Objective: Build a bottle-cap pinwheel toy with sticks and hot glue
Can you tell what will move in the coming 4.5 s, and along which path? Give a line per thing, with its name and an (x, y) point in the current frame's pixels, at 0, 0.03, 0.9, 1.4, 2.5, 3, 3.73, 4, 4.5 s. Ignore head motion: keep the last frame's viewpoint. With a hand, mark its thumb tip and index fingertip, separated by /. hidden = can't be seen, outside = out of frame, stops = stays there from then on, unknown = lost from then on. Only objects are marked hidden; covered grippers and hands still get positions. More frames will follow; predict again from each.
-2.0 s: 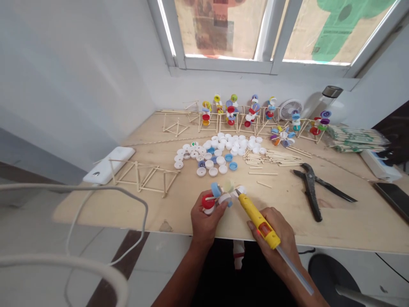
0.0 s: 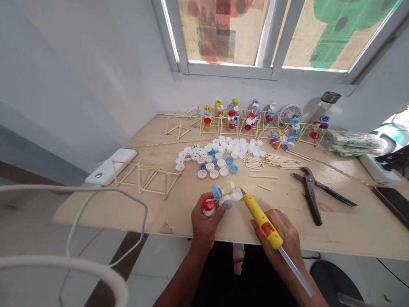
yellow hot glue gun: (263, 222) (263, 221) (266, 230) hidden (327, 197) (330, 202) stops
multicolored bottle-cap pinwheel: (222, 199) (222, 198) (220, 199) (220, 198) (218, 198) (215, 197) (209, 196) (210, 196) (217, 200)
blue bottle cap: (233, 169) (233, 169) (233, 169) (233, 169) (233, 169) (233, 169) (233, 167) (237, 170) (242, 198)
left hand: (226, 205)/(219, 196) (226, 205)/(219, 196) (225, 203)/(217, 197) (224, 205)/(217, 197) (222, 203)/(216, 196) (219, 201)/(213, 195) (211, 199)/(208, 192) (211, 199)/(208, 193) (219, 202)/(216, 198)

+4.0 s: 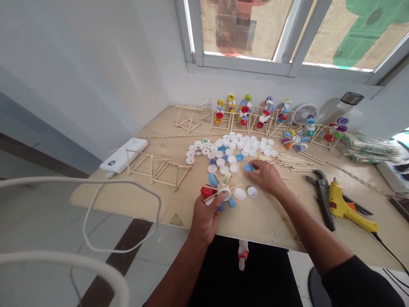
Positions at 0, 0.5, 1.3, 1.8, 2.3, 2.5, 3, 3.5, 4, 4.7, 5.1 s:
multicolored bottle-cap pinwheel: (223, 192) (230, 197) (238, 205) (241, 207) (241, 207) (240, 207) (241, 207) (245, 210) (249, 210) (247, 205) (247, 205)
blue bottle cap: (249, 168) (261, 197) (260, 205) (261, 209) (261, 208) (260, 208) (261, 208) (264, 214) (268, 213) stops
left hand: (225, 195)/(220, 188) (233, 199)/(228, 194) (242, 214)/(236, 203) (245, 216)/(238, 205) (245, 216)/(239, 204) (245, 216)/(238, 204) (245, 215)/(239, 204) (251, 219)/(243, 211) (249, 218)/(247, 204) (249, 210)/(248, 203) (248, 209)/(248, 201)
right hand: (249, 172)/(248, 168) (260, 205)/(255, 187) (257, 213)/(251, 200) (258, 217)/(254, 205) (257, 215)/(254, 207) (256, 214)/(254, 207) (257, 215)/(254, 205) (257, 217)/(253, 188) (254, 210)/(254, 186) (253, 206)/(253, 185) (254, 206)/(253, 183)

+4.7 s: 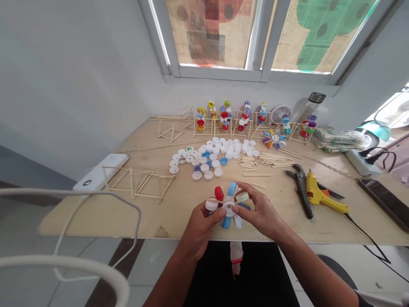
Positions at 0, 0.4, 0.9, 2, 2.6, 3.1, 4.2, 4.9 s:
multicolored bottle-cap pinwheel: (228, 206) (228, 206) (221, 199) (212, 197) (210, 198) (221, 205) (220, 202) (225, 200)
blue bottle cap: (244, 206) (244, 207) (235, 197) (227, 191) (224, 189) hidden hidden hidden
long wooden stick: (258, 176) (258, 176) (257, 176) (231, 209) (228, 208) (223, 203) (220, 201) (223, 198)
left hand: (229, 210)/(229, 203) (228, 209)/(229, 202) (219, 203)/(219, 197) (215, 204)/(208, 199) (215, 206)/(206, 198) (225, 213)/(218, 203) (220, 216)/(210, 199) (169, 216)/(164, 203)
right hand: (233, 206)/(233, 185) (234, 206)/(233, 183) (265, 177)/(261, 174) (244, 217)/(242, 221) (238, 217)/(235, 220) (233, 211)/(227, 212) (228, 210)/(224, 216) (235, 207)/(233, 216)

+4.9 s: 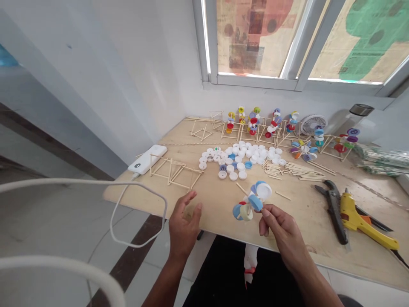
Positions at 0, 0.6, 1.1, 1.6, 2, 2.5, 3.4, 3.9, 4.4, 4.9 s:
multicolored bottle-cap pinwheel: (252, 201) (253, 204) (252, 205) (253, 207) (251, 206) (252, 201) (247, 186) (224, 183) (213, 187) (210, 190)
long wooden stick: (251, 199) (251, 202) (249, 202) (249, 204) (247, 202) (248, 198) (243, 182) (221, 180) (209, 185) (207, 188)
wooden stick frame stand: (187, 176) (187, 176) (194, 185) (210, 200) stops
left hand: (199, 205)/(196, 193) (190, 187)/(190, 182) (198, 196)/(200, 197) (220, 212)/(222, 212) (203, 208)/(205, 208) (187, 200)/(189, 198) (189, 194)/(191, 191) (188, 192)/(190, 189) (190, 191)/(191, 186) (191, 190)/(193, 184)
right hand: (262, 209)/(258, 219) (263, 211)/(266, 235) (263, 212)/(264, 236) (264, 213)/(264, 236) (262, 212)/(262, 235) (261, 210)/(261, 231) (253, 195)/(250, 198) (235, 190)/(231, 189) (224, 191)/(220, 190) (221, 192)/(217, 191)

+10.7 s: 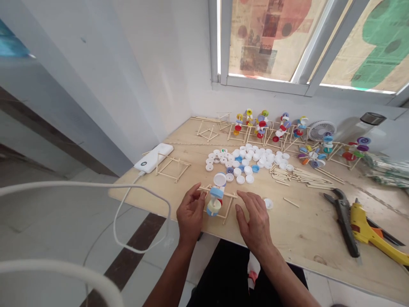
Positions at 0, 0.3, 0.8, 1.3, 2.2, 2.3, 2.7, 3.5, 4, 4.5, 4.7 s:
multicolored bottle-cap pinwheel: (217, 194) (217, 195) (217, 195) (217, 195) (218, 206) (217, 206) (222, 207) (225, 200) (231, 192) (227, 191) (226, 189)
long wooden stick: (218, 193) (218, 192) (218, 192) (218, 192) (222, 206) (223, 206) (227, 206) (225, 198) (230, 190) (225, 188) (225, 188)
left hand: (205, 195)/(200, 184) (200, 211)/(197, 195) (202, 225)/(207, 222) (194, 212)/(197, 207) (198, 211)/(197, 204) (199, 211)/(197, 204) (201, 208)/(202, 202) (206, 196)/(208, 192) (202, 192)/(203, 186) (205, 191)/(205, 184) (206, 192)/(206, 184)
right hand: (241, 207)/(236, 193) (244, 216)/(240, 201) (249, 225)/(245, 210) (249, 225)/(244, 212) (227, 209)/(222, 208) (228, 209)/(223, 208) (236, 208)/(231, 204) (245, 204)/(239, 199) (247, 197)/(242, 195) (245, 194)/(239, 192) (244, 194)/(238, 191)

